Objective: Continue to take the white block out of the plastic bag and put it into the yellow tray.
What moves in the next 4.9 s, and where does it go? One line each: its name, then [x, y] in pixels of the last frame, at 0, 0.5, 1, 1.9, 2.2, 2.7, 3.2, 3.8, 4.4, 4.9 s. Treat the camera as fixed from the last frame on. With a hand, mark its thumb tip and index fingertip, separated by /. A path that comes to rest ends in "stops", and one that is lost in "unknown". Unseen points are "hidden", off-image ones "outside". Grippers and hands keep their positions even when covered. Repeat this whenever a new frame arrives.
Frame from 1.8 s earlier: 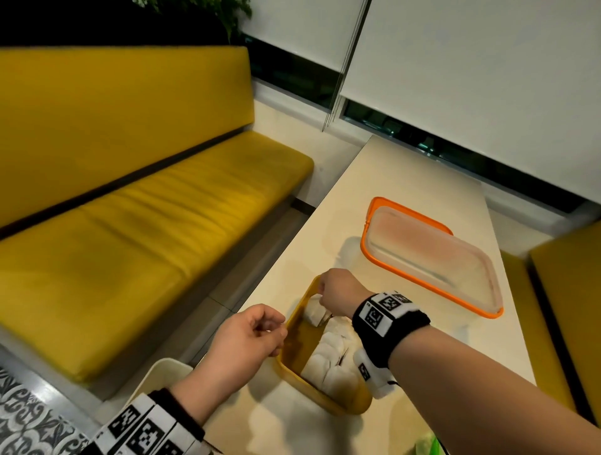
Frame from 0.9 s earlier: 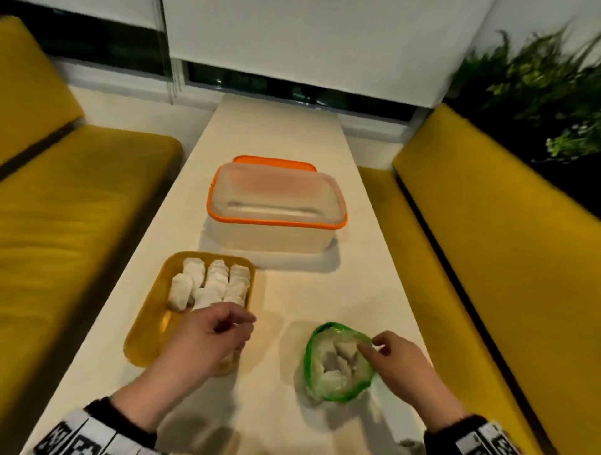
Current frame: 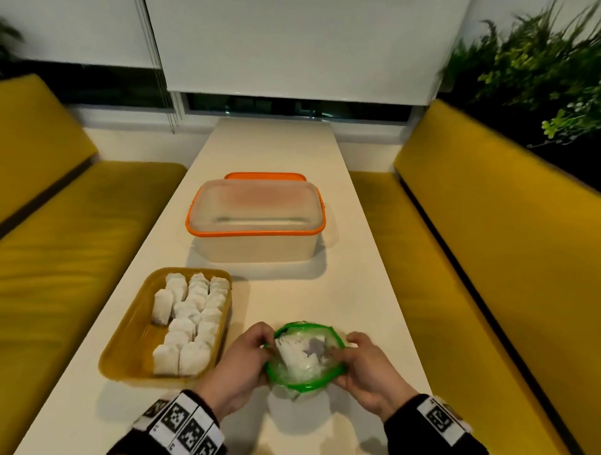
clear plastic bag with green rim: [305, 358] [302, 369] [300, 372] [308, 358] [317, 367] [313, 361] stops
white block: hidden hidden hidden hidden [292, 347] [277, 319] [207, 292] [145, 310] [137, 330] hidden
white block: hidden hidden hidden hidden hidden hidden [177, 299] [59, 322] [34, 342] [83, 359]
left hand: [270, 361]/[275, 348] [296, 395]/[285, 340] [290, 391]/[282, 336] [288, 376]/[281, 338] [299, 386]/[282, 328] [289, 325]/[292, 293] [199, 301]/[203, 294] [78, 314]/[87, 317] [59, 335]/[66, 334] [100, 356]/[99, 365]
right hand: [333, 362]/[336, 340] [319, 372]/[316, 346] [326, 361]/[321, 350] [267, 368]/[290, 372] [304, 350]/[305, 356] [284, 328]/[285, 332] [216, 286]/[209, 288] [148, 294]/[146, 295] [140, 316]/[146, 317] [166, 317]/[173, 319]

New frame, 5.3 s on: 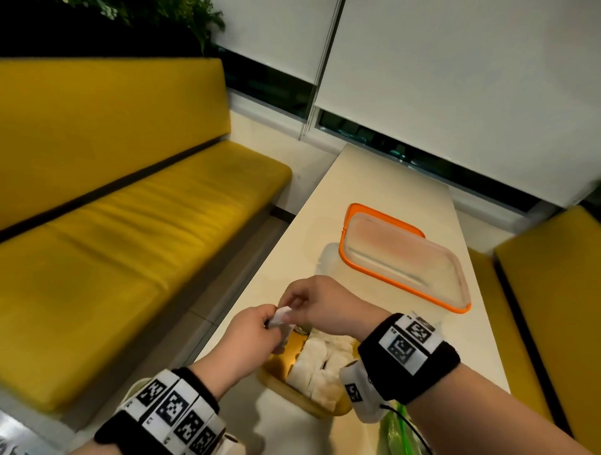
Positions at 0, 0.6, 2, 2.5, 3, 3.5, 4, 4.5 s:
clear plastic bag with green rim: [398, 432] [398, 432] [384, 437] [388, 435] [395, 441] stops
white block: [279, 317] [298, 322] [302, 320] [302, 320] [302, 320] [302, 320] [302, 320] hidden
white block: hidden hidden [444, 424] [444, 424] [434, 414] [462, 397] [368, 347] [288, 324]
white block: hidden hidden hidden hidden hidden hidden [352, 348] [244, 297]
left hand: [284, 326]/[282, 332] [280, 329]/[282, 324] outside/[405, 417] outside/[408, 416] [414, 452]/[416, 419] [467, 383]/[457, 379] [369, 352]/[373, 352] [247, 295]/[257, 303]
right hand: [281, 314]/[279, 310] [308, 307]/[302, 303] outside outside [439, 422]/[422, 395] [456, 396]/[458, 399] [382, 346]/[376, 345] [306, 308]/[298, 312]

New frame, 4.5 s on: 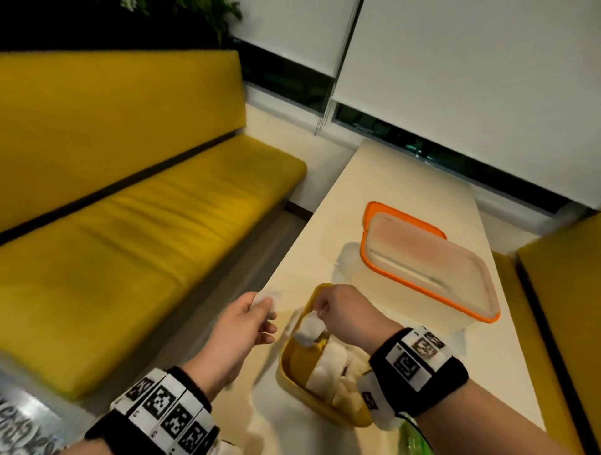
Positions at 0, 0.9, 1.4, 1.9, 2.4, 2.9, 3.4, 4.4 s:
clear plastic bag with green rim: [413, 441] [413, 441] [413, 441] [413, 441] [413, 441] [418, 443] [411, 422] [417, 425]
white block: [265, 299] [295, 313] [315, 331] [321, 332] [319, 334] stops
left hand: [268, 297]/[278, 306] [300, 315]/[307, 322] [293, 314]/[299, 310] [304, 320]/[311, 316] [378, 354]/[385, 352] outside/[439, 403] [408, 418]/[434, 412] outside/[421, 408]
right hand: [327, 312]/[319, 316] [299, 308]/[297, 310] [319, 315]/[315, 314] [326, 315]/[319, 308] [448, 385]/[445, 383] outside outside/[460, 442] outside/[440, 452]

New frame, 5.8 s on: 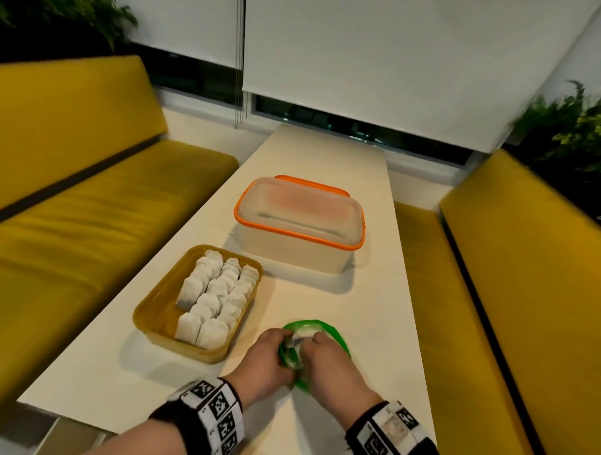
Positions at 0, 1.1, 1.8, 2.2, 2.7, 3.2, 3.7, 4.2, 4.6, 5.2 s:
clear plastic bag with green rim: [313, 347] [302, 359] stops
white block: hidden [273, 281] [212, 265] [179, 296] [187, 300] [175, 295] hidden hidden hidden hidden
white block: hidden [253, 273] [202, 280] [153, 257] [156, 275] [164, 283] [175, 295] [180, 300] [180, 304] [178, 310]
left hand: [295, 377]/[291, 328] [259, 278]/[262, 271] [202, 278]/[208, 272] [154, 261]/[157, 257] [153, 277]/[158, 275] [160, 285]/[166, 282] [153, 269]/[150, 260] [159, 276]/[155, 268] [197, 271]/[196, 265] [283, 315]/[282, 307]
right hand: [306, 357]/[298, 349] [267, 300]/[261, 294] [214, 268]/[214, 263] [192, 287]/[187, 286] [190, 294]/[205, 281] [198, 269]/[188, 265] [172, 277]/[171, 279] [188, 281]/[190, 281] [242, 260]/[243, 258] [329, 349]/[327, 332]

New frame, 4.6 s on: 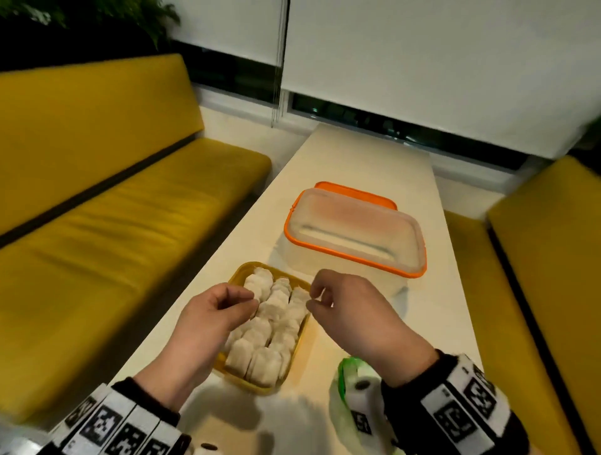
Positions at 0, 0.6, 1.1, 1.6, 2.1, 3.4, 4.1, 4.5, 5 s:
clear plastic bag with green rim: [355, 399] [355, 399] [355, 399] [366, 400] [373, 399] [363, 402] stops
white block: hidden hidden hidden hidden [394, 376] [371, 377] [377, 367] [359, 361] [357, 330]
white block: hidden hidden hidden hidden hidden [358, 360] [366, 344] [348, 344] [350, 312]
left hand: [255, 304]/[255, 298] [350, 361]/[348, 352] [346, 369]/[344, 361] [357, 401]/[359, 366] [355, 402]/[357, 367] [357, 356]/[359, 337] [368, 358]/[374, 361] [352, 345]/[354, 355] [363, 349]/[354, 340]
right hand: [307, 297]/[307, 294] [397, 400]/[391, 376] [378, 368]/[374, 373] [359, 379]/[364, 378] [399, 379]/[405, 380] [368, 379]/[371, 382] [374, 387]/[385, 362] [351, 374]/[360, 363] [364, 342]/[363, 325]

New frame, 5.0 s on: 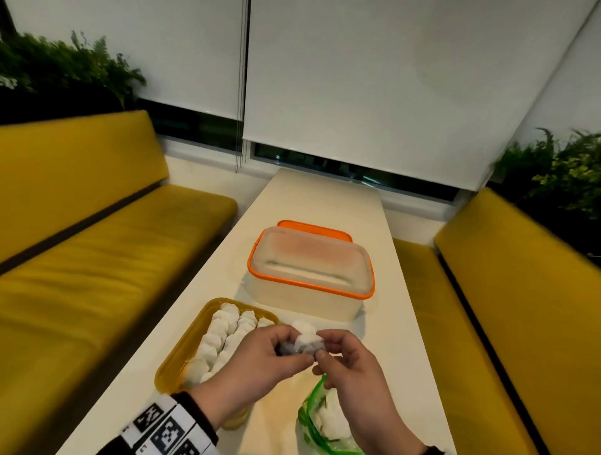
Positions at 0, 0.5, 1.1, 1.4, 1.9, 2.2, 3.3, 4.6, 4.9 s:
white block: [309, 344] [339, 323] [344, 287] [319, 297] [191, 352] [187, 376] [190, 383] stops
white block: [303, 329] [327, 304] [330, 278] [300, 300] [146, 309] [135, 334] [194, 353] hidden hidden
left hand: [315, 361]/[308, 354] [333, 330]/[328, 330] [342, 299]/[347, 312] [317, 303]/[310, 316] [157, 319]/[163, 315] [152, 340]/[154, 337] [157, 350]/[161, 347] [310, 433]/[314, 380] [309, 429]/[306, 377]
right hand: [316, 355]/[314, 340] [315, 363]/[346, 351] [334, 301]/[338, 303] [312, 298]/[320, 301] [200, 342]/[193, 338] [191, 367]/[193, 358] [188, 345]/[188, 334] [362, 441]/[354, 409] [360, 418]/[359, 395]

